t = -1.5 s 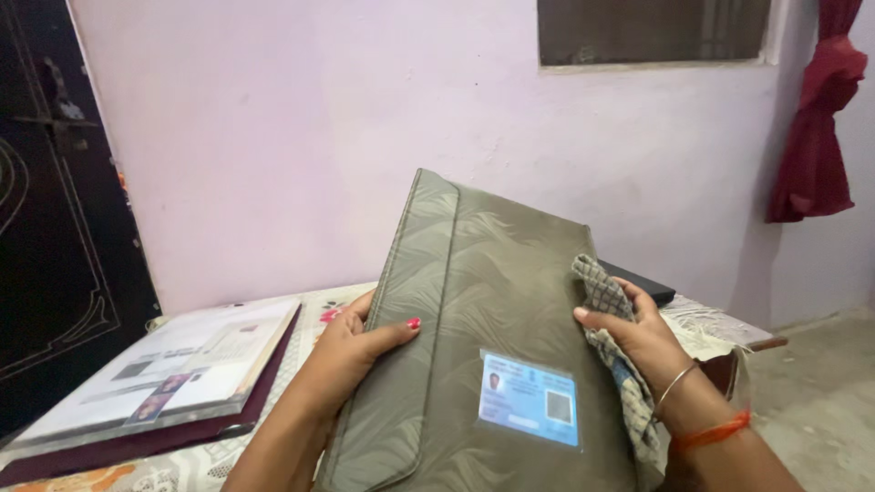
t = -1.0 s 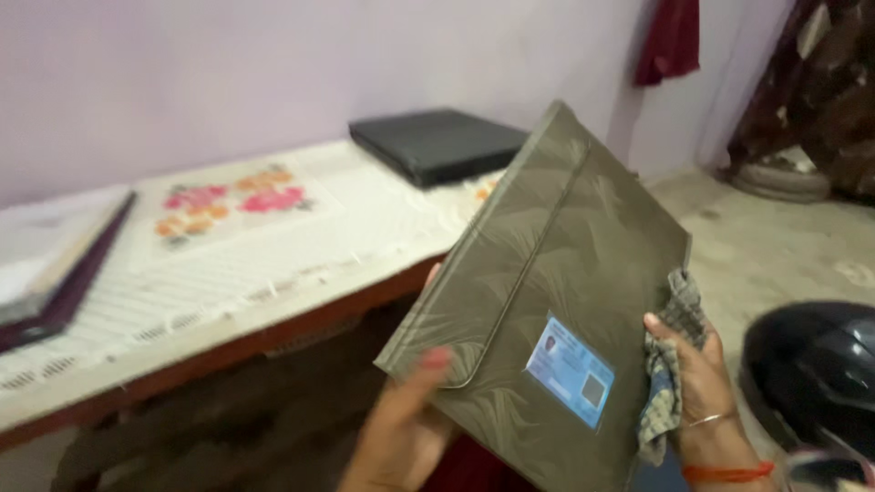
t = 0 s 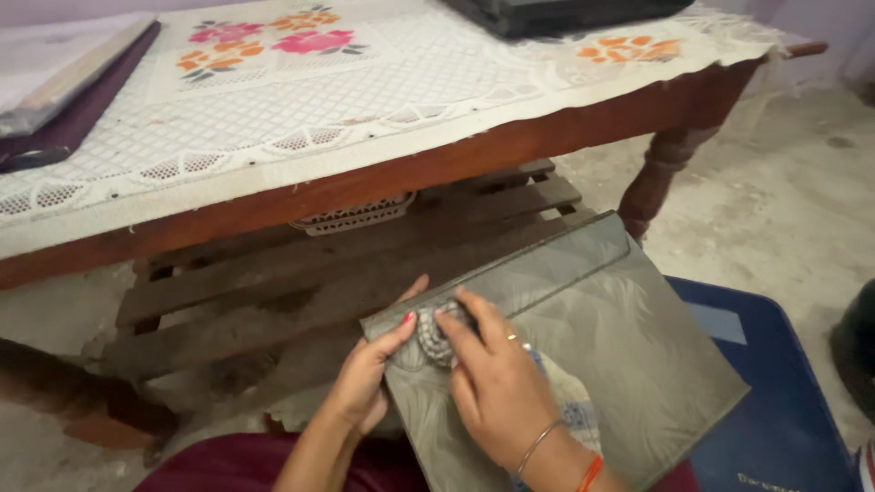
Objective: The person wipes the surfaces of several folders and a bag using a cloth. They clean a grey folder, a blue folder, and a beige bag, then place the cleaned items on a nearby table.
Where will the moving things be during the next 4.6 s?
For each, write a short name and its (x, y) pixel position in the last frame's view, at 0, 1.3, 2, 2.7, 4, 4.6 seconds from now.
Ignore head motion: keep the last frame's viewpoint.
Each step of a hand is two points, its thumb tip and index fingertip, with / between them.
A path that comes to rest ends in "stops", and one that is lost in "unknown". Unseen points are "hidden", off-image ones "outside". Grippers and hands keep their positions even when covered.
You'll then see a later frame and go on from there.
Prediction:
grey patterned folder: (567, 366) (533, 378) (548, 359) (536, 369) (545, 375) (531, 381)
checked cloth: (458, 339) (567, 291) (447, 308) (523, 307) (440, 387) (502, 337)
left hand: (414, 314)/(429, 277) (372, 317)/(414, 299) (370, 317)/(412, 302) (363, 311)/(409, 297) (363, 327)/(403, 308) (352, 323)/(400, 307)
right hand: (460, 362)/(446, 314) (563, 270)/(554, 240) (460, 330)/(446, 298) (527, 327)/(525, 302) (472, 410)/(425, 386) (518, 356)/(486, 325)

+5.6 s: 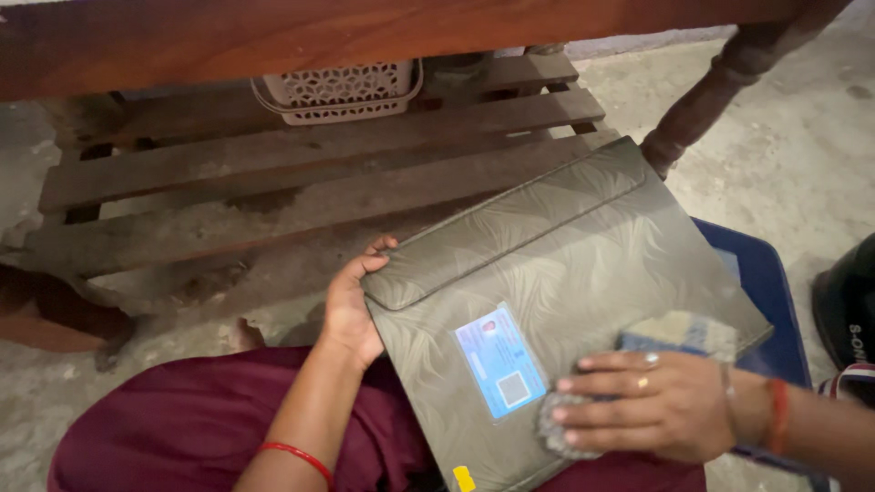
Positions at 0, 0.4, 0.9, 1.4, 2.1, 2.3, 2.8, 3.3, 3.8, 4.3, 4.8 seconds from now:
grey patterned folder: (561, 312) (563, 309) (559, 320) (557, 313) (575, 306) (570, 310) (545, 312) (535, 314) (542, 308) (633, 184) (668, 249)
checked cloth: (602, 390) (614, 383) (624, 289) (654, 221) (438, 259) (507, 210) (694, 269) (665, 260) (722, 333) (821, 269) outside
left hand: (381, 261)/(391, 245) (378, 260)/(388, 245) (379, 262)/(385, 249) (384, 264)/(394, 252) (387, 267)/(395, 254) (387, 267)/(395, 256) (384, 269)/(392, 256) (373, 261)/(388, 247) (386, 221)/(417, 224) (348, 92)/(356, 112) (432, 143)/(429, 117)
right hand: (621, 431)/(567, 431) (632, 410)/(577, 405) (608, 310)/(574, 263) (655, 237)/(646, 195) (461, 289)/(430, 247) (521, 241)/(503, 200) (705, 214)/(706, 206) (677, 194)/(686, 185) (723, 257)/(724, 271) outside outside

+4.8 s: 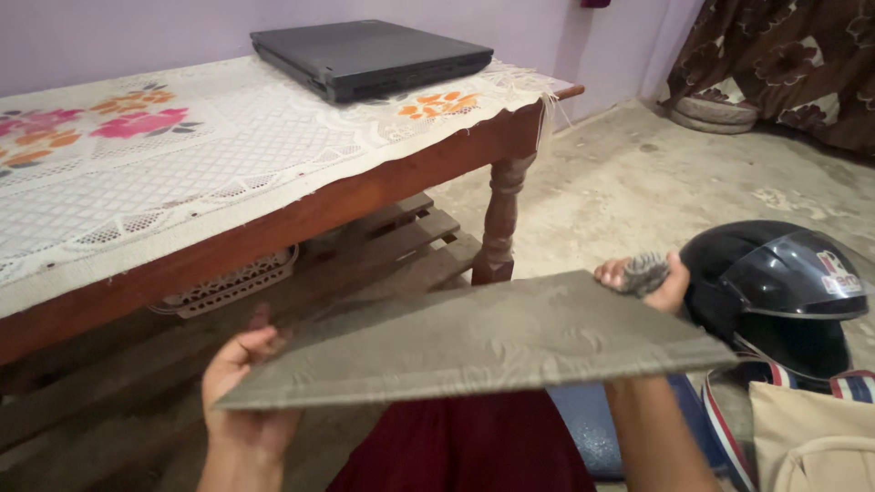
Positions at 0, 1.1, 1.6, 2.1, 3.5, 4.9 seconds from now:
grey patterned folder: (472, 342) (440, 394) (450, 398) (434, 392) (445, 411) (446, 418)
checked cloth: (643, 276) (397, 425) (354, 449) (356, 436) (403, 347) (395, 353)
left hand: (264, 325)/(268, 300) (287, 427)/(318, 350) (231, 382)/(321, 361) (214, 396)/(312, 364) (240, 391)/(321, 373) outside
right hand: (678, 253)/(628, 279) (374, 450)/(360, 402) outside/(285, 483) (330, 489)/(282, 464) (354, 321)/(376, 289) (349, 323)/(371, 287)

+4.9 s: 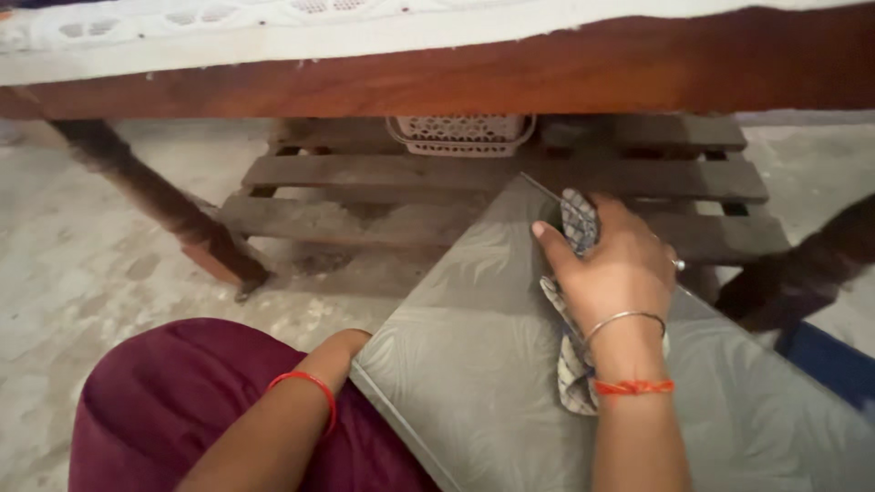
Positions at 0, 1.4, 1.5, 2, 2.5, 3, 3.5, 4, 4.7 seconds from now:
grey patterned folder: (588, 383) (482, 382) (493, 385) (546, 413) (491, 402) (480, 402) (463, 401) (464, 404) (455, 405)
checked cloth: (569, 294) (590, 342) (583, 341) (592, 371) (479, 306) (403, 343) (540, 344) (434, 371) (335, 376)
left hand: (392, 372)/(375, 369) (394, 255)/(429, 251) (391, 258)/(425, 259) (412, 298)/(431, 316) (351, 286)/(374, 303) (338, 287)/(360, 304) (329, 278)/(363, 297) stops
right hand: (536, 228)/(588, 199) (587, 251)/(621, 251) (579, 244)/(614, 241) (588, 288)/(611, 290) (460, 264)/(488, 255) (391, 271)/(409, 262) (549, 261)/(555, 228) (412, 305)/(401, 263) (341, 425)/(295, 380)

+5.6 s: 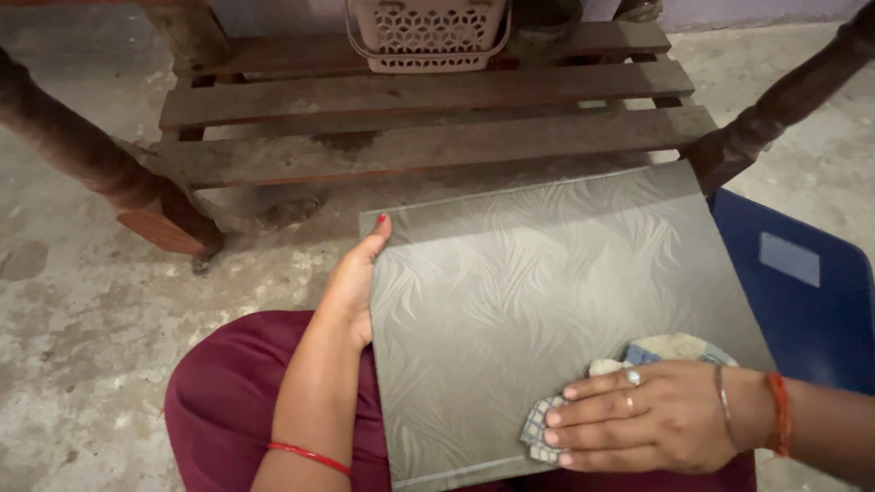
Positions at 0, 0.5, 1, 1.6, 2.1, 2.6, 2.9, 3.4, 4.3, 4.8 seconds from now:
grey patterned folder: (554, 314) (546, 312) (543, 316) (505, 308) (514, 303) (506, 307) (511, 317) (502, 313) (496, 308) (510, 319)
checked cloth: (588, 403) (597, 403) (650, 235) (617, 249) (424, 254) (555, 245) (461, 240) (498, 269) (628, 218) (401, 245)
left hand: (384, 218)/(417, 245) (381, 217)/(421, 241) (379, 218)/(420, 246) (345, 217)/(371, 244) (355, 206)/(381, 226) (355, 202)/(381, 221) (353, 208)/(374, 222) (350, 216)/(352, 242) (349, 209)/(371, 235) (328, 212)/(338, 235)
right hand: (611, 452)/(558, 458) (629, 451)/(574, 451) (662, 261)/(639, 218) (602, 218)/(593, 179) (394, 219)/(394, 189) (541, 169)/(543, 162) (450, 194)/(450, 180) (476, 198)/(479, 182) (630, 226)/(646, 192) (399, 270)/(399, 218)

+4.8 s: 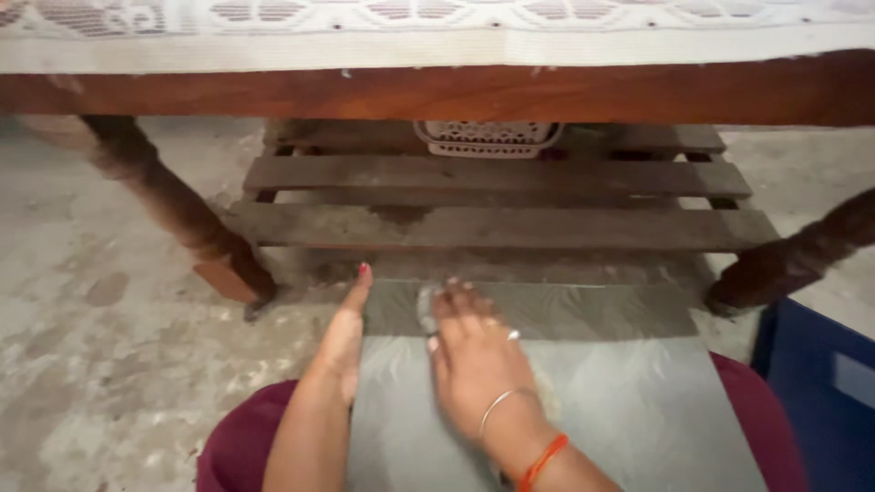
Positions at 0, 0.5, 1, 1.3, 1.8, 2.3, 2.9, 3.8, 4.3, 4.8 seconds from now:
grey patterned folder: (544, 403) (542, 398) (546, 401) (542, 398) (530, 404) (534, 402) (556, 325) (573, 320) (507, 373) (489, 391)
checked cloth: (440, 317) (422, 429) (400, 460) (479, 473) (612, 310) (676, 346) (787, 239) (787, 317) (709, 355) (568, 335)
left hand: (376, 278)/(382, 295) (335, 265)/(364, 285) (328, 266)/(351, 281) (328, 265)/(350, 279) (346, 264)/(355, 274) (371, 269)/(365, 291) (272, 200)/(322, 238) (380, 309)/(364, 285) (340, 330)/(340, 296) (338, 324)/(347, 299)
right hand: (436, 342)/(441, 291) (461, 455)/(416, 410) (407, 486)/(377, 439) outside/(476, 455) (615, 332)/(608, 288) (658, 276)/(663, 264) (789, 155)/(839, 119) outside/(838, 252) (702, 269)/(667, 279) (526, 280)/(548, 291)

